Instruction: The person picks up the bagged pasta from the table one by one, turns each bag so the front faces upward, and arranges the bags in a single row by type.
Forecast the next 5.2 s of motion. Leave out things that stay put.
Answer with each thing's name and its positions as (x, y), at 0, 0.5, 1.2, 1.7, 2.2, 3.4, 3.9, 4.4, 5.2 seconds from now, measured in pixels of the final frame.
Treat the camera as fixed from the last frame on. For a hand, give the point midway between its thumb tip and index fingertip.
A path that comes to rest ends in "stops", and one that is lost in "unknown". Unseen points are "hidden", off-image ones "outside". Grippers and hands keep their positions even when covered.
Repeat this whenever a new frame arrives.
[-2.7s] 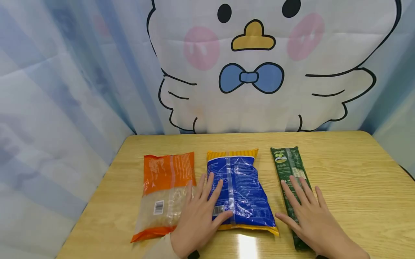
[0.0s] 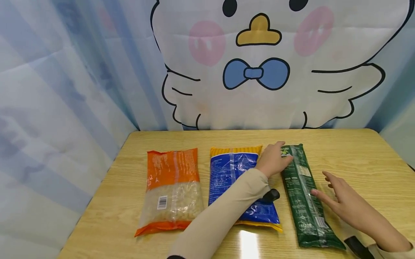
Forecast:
green spaghetti bag: (302, 191) (302, 191) (303, 192) (304, 193) (310, 191) (313, 187) (312, 182) (312, 179) (308, 179)
left hand: (289, 149) (285, 150) (286, 158) (290, 156) (293, 151) (304, 150) (300, 154) (300, 158) (298, 158)
right hand: (317, 179) (314, 185) (314, 189) (316, 189) (318, 187) (313, 176) (316, 171) (318, 170) (314, 171)

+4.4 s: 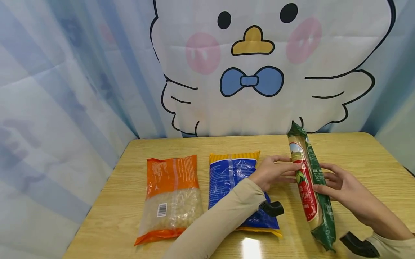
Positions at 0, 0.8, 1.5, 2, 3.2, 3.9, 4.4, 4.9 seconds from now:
green spaghetti bag: (309, 181) (305, 182) (302, 179) (302, 177) (299, 177) (305, 180) (313, 188) (315, 192)
left hand: (296, 161) (295, 162) (290, 160) (293, 158) (287, 155) (293, 162) (298, 170) (302, 172)
right hand: (315, 172) (312, 174) (305, 178) (310, 173) (312, 176) (317, 179) (323, 186) (325, 189)

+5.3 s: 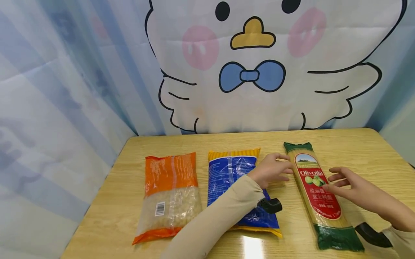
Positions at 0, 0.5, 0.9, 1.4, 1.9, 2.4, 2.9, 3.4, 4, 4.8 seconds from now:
blue orecchiette pasta bag: (239, 191) (239, 191) (239, 191) (239, 191) (239, 191) (239, 191) (240, 191) (241, 188) (242, 182) (242, 179)
left hand: (292, 162) (265, 154) (240, 152) (217, 156) (212, 161) (214, 165) (215, 165) (217, 159) (219, 149) (231, 141)
right hand: (325, 177) (300, 174) (285, 174) (271, 177) (261, 185) (259, 188) (260, 187) (264, 182) (264, 175) (250, 169)

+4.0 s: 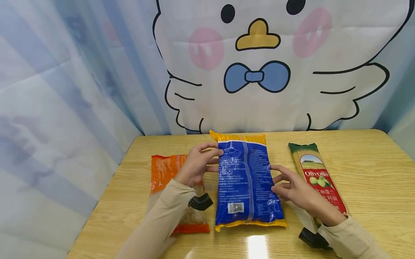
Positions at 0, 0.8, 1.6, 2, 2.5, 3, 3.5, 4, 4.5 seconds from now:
blue orecchiette pasta bag: (246, 181) (246, 177) (248, 171) (248, 171) (244, 170) (245, 167) (246, 166) (241, 167) (239, 173)
left hand: (223, 148) (236, 140) (247, 141) (247, 140) (236, 147) (218, 152) (222, 157) stops
right hand: (268, 175) (254, 168) (254, 166) (255, 166) (255, 165) (259, 161) (261, 161) (261, 163) (260, 170)

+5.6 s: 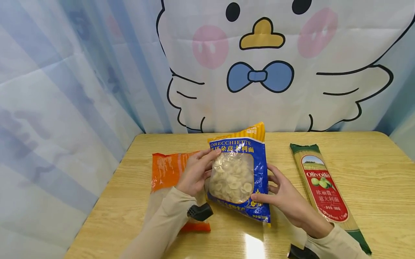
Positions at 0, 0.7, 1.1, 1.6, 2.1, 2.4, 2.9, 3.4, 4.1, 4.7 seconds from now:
blue orecchiette pasta bag: (237, 173) (239, 178) (241, 179) (245, 181) (251, 183) (251, 182) (254, 184) stops
left hand: (218, 148) (214, 149) (215, 148) (221, 151) (227, 154) (228, 157) (233, 161) (233, 160) (215, 156) (190, 151)
right hand: (256, 176) (260, 176) (263, 176) (267, 180) (273, 181) (275, 182) (279, 183) (278, 180) (263, 168) (241, 170)

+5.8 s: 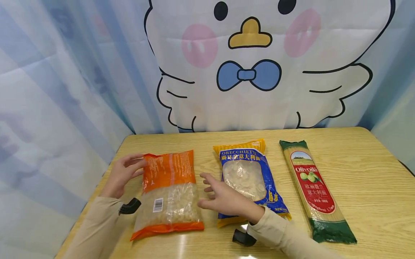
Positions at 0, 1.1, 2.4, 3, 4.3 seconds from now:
orange and clear pasta bag: (169, 191) (168, 192) (167, 193) (166, 187) (175, 179)
left hand: (147, 157) (148, 170) (148, 166) (146, 155) (170, 141)
right hand: (199, 186) (191, 198) (194, 196) (193, 191) (180, 174)

